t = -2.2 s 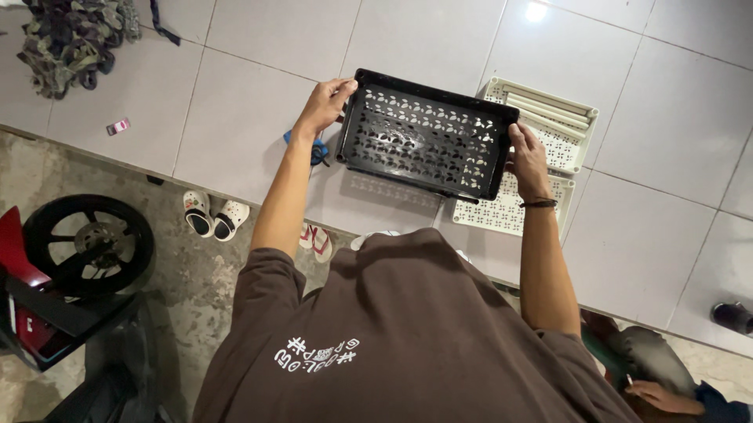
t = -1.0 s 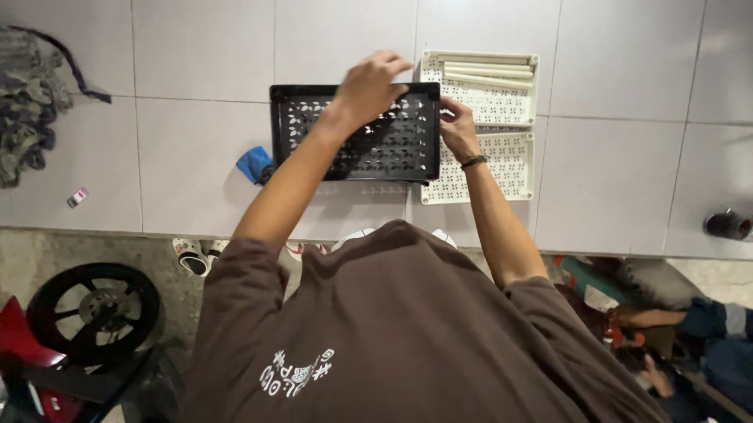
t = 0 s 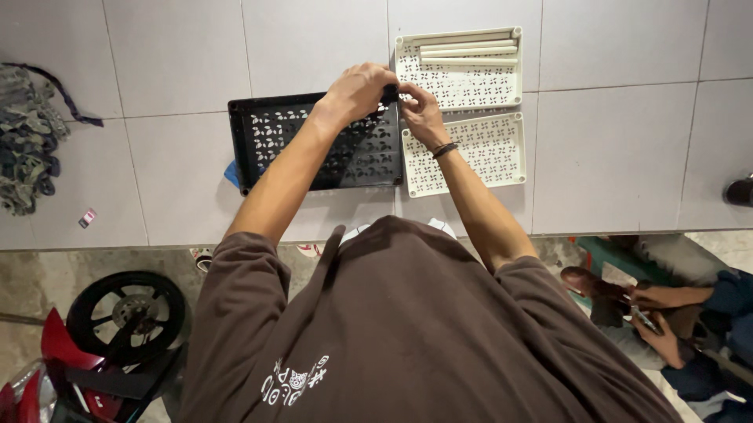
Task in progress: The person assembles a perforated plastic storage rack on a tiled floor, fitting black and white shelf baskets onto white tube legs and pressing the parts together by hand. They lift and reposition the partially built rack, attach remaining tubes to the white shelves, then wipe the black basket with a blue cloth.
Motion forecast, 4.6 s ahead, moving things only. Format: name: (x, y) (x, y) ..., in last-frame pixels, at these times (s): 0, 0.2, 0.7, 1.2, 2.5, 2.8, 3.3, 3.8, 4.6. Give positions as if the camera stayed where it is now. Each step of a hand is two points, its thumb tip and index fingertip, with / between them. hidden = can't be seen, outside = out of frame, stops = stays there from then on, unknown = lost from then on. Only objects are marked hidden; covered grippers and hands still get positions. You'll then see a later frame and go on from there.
black perforated two-tier rack: (315, 141) (316, 142) (317, 148) (316, 146) (317, 142) (286, 155) (289, 141) (305, 138) (297, 142)
left hand: (378, 87)/(397, 85) (377, 87)/(392, 89) (379, 90)/(392, 92) (377, 93)/(395, 72) (397, 188)/(409, 178) (334, 186)/(326, 165) (252, 188)/(252, 177) (274, 190)/(270, 180) (241, 187)/(266, 190)
right hand: (401, 105)/(393, 93) (401, 106)/(393, 95) (399, 108)/(395, 98) (401, 110)/(398, 94) (405, 184)/(405, 179) (415, 152)/(419, 134) (233, 207)/(227, 189) (247, 210)/(247, 195) (249, 208)/(251, 189)

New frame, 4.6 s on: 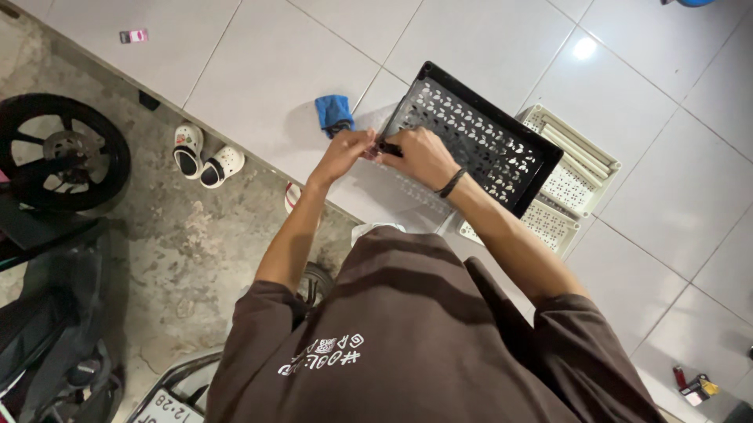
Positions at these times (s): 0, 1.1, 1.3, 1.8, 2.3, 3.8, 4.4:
black perforated two-tier rack: (469, 143) (464, 152) (463, 151) (454, 157) (447, 158) (462, 164) (448, 157)
left hand: (373, 133)/(379, 150) (425, 64)/(420, 80) (425, 65)/(416, 85) (434, 59)/(416, 82) (429, 66)/(413, 86) (398, 114)/(395, 115) (419, 58)/(416, 76)
right hand: (381, 157)/(391, 144) (431, 70)/(432, 78) (442, 67)/(444, 65) (557, 147)/(539, 170) (541, 156)/(525, 174) (532, 198)/(521, 195) (558, 161)/(538, 154)

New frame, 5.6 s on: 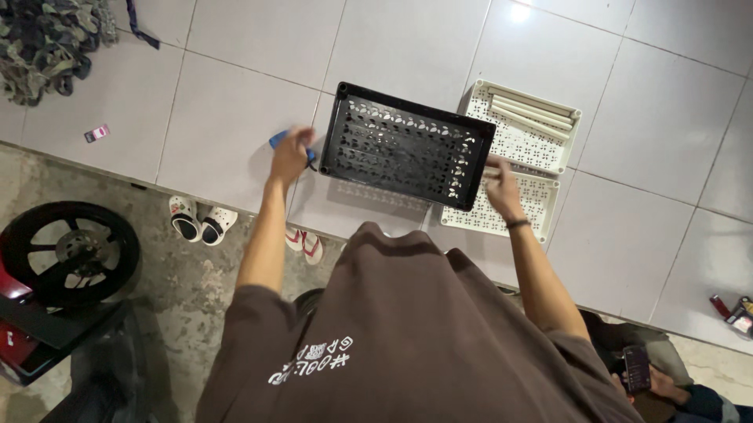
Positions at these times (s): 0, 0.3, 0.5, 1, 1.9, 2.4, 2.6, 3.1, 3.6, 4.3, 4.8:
black perforated two-tier rack: (407, 146) (407, 150) (410, 132) (407, 133) (411, 127) (412, 116) (400, 115) (394, 122) (404, 132) (395, 120) (403, 115)
left hand: (302, 143)/(313, 130) (332, 180)/(332, 178) (334, 166)/(336, 163) (348, 119)/(352, 115) (347, 117)/(351, 99) (363, 125)/(365, 101) (398, 137)/(400, 111) (418, 142)/(417, 124) (367, 102)/(367, 86) (432, 140)/(433, 120) (328, 81)/(325, 63)
right hand: (489, 179)/(484, 159) (449, 211)/(450, 205) (457, 195)/(454, 188) (473, 148)/(471, 137) (472, 140)/(472, 130) (476, 137)/(482, 124) (468, 128)/(474, 120) (439, 116)/(435, 110) (450, 120)/(447, 112) (435, 122)/(438, 115) (469, 118)/(471, 111)

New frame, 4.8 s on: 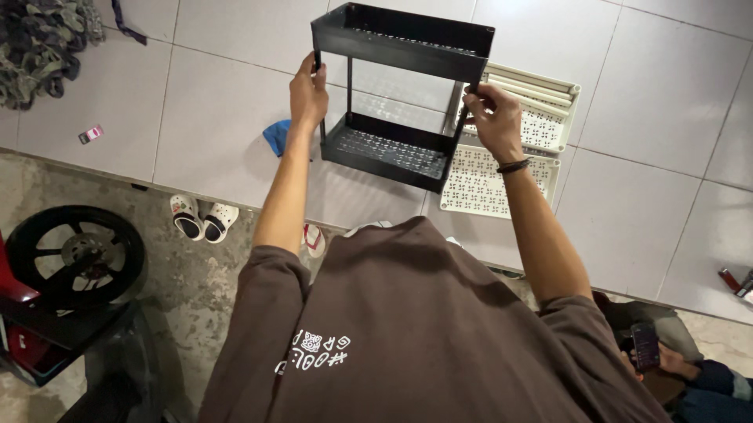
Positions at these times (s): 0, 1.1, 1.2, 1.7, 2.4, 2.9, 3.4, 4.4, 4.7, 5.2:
black perforated two-tier rack: (399, 99) (404, 60) (403, 57) (407, 59) (409, 61) (409, 39) stops
white plastic tube: (529, 103) (529, 103) (529, 103) (529, 103) (529, 103) (529, 103) (529, 103) (526, 105) (519, 122) (568, 106)
left hand: (319, 69)/(314, 49) (324, 77)/(323, 62) (325, 81)/(325, 71) (328, 86)/(326, 75) (331, 86)/(328, 73) (361, 130)/(355, 124) (468, 152)/(465, 147) (464, 136)/(461, 140) (465, 136)/(464, 138) (465, 136)/(471, 132)
right hand: (468, 96)/(469, 90) (465, 107)/(468, 98) (462, 111)/(464, 103) (462, 114)/(465, 103) (465, 115)/(468, 105) (508, 156)/(516, 147) (552, 177)/(555, 175) (542, 125)/(543, 115) (532, 130)/(533, 126) (566, 138)/(568, 132)

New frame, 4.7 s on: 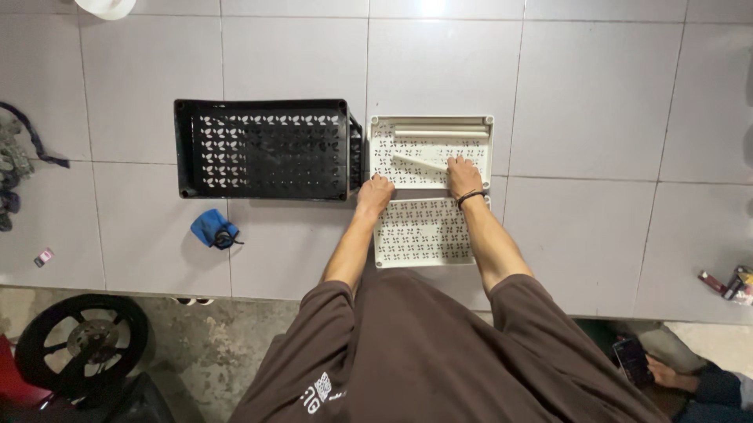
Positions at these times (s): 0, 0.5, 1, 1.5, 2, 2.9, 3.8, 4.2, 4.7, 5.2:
white perforated shelf basket: (431, 153) (431, 153) (431, 153) (431, 153) (431, 153) (431, 153) (423, 161) (418, 166) stops
white plastic tube: (433, 166) (462, 157) (481, 186) (477, 193) (471, 194) (505, 194) (520, 190) (501, 200) (496, 201) (495, 204)
left hand: (387, 188)/(388, 189) (379, 197)/(384, 191) (380, 216)/(369, 202) (378, 212)/(375, 199) (389, 216)/(386, 205) (379, 218)/(371, 211) (383, 196)/(385, 198) (382, 202)/(382, 203) stops
right hand: (450, 169)/(451, 164) (472, 186)/(473, 179) (483, 220)/(484, 214) (483, 225)/(483, 216) (477, 223)/(477, 215) (486, 211)/(496, 207) (503, 191)/(511, 185) (487, 203)/(494, 196) (482, 201)/(489, 197) (480, 204)/(486, 201)

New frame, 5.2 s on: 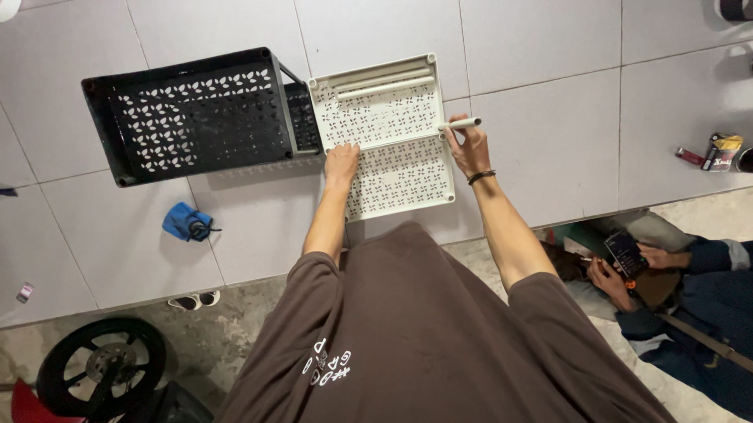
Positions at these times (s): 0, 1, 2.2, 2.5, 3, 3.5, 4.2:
right hand: (445, 128)/(451, 123) (445, 131)/(448, 126) (443, 133)/(448, 128) (447, 131)/(449, 128) (446, 131)/(451, 128) (402, 139)/(406, 136) (403, 119)/(397, 116)

